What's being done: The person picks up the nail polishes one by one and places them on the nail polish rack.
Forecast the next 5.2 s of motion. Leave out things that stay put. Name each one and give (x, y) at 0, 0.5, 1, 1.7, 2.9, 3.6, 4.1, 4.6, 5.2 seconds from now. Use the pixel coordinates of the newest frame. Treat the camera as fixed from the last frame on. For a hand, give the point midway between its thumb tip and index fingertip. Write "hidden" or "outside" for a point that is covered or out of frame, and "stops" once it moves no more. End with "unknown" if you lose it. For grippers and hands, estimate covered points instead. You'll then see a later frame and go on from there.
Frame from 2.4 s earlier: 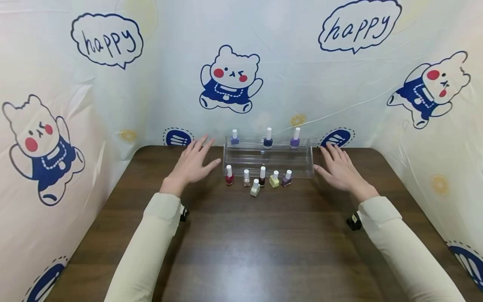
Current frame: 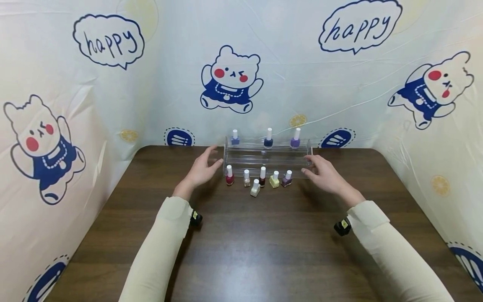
left hand: (213, 152) (213, 154) (216, 157) (218, 161) stops
right hand: (297, 163) (290, 168) (285, 171) (281, 174) stops

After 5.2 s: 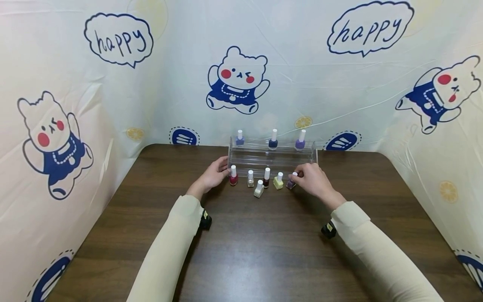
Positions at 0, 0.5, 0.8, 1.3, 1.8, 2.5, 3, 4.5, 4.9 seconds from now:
dusty purple nail polish bottle: (292, 181) (294, 180) (295, 179) (299, 175) (302, 168) (304, 160) stops
right hand: (285, 178) (289, 175) (290, 174) (294, 170) (298, 163) (301, 156) (302, 151) (296, 153) (296, 153)

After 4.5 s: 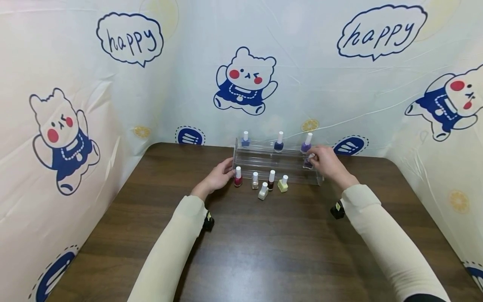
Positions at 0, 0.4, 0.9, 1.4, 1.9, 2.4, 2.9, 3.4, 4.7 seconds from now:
right hand: (302, 156) (302, 156) (301, 156) (301, 156) (300, 156) (303, 159) (310, 160) (312, 163) (305, 173)

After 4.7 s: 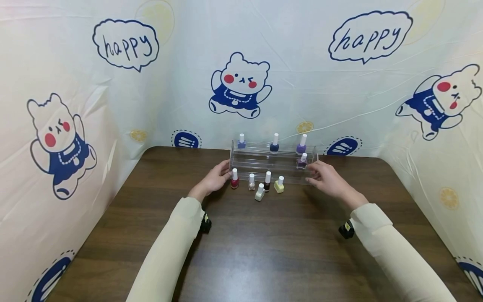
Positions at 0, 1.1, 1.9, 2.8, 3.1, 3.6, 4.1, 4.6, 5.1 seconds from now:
right hand: (300, 174) (288, 179) (279, 181) (273, 182) (273, 182) (273, 182) (273, 183) (275, 185) (279, 183)

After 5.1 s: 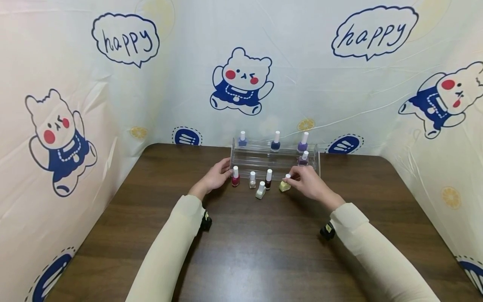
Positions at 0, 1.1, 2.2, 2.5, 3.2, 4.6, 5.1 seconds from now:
yellow nail polish bottle: (285, 184) (297, 179) (305, 171) stops
right hand: (279, 181) (292, 176) (301, 168) stops

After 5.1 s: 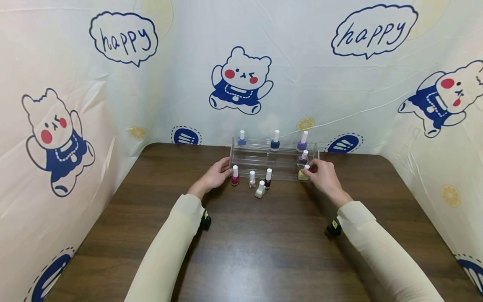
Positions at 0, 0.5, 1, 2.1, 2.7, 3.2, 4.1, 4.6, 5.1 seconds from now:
right hand: (299, 170) (300, 169) (301, 171) (302, 176) (295, 176) (289, 176) (277, 175) (271, 175) (266, 174)

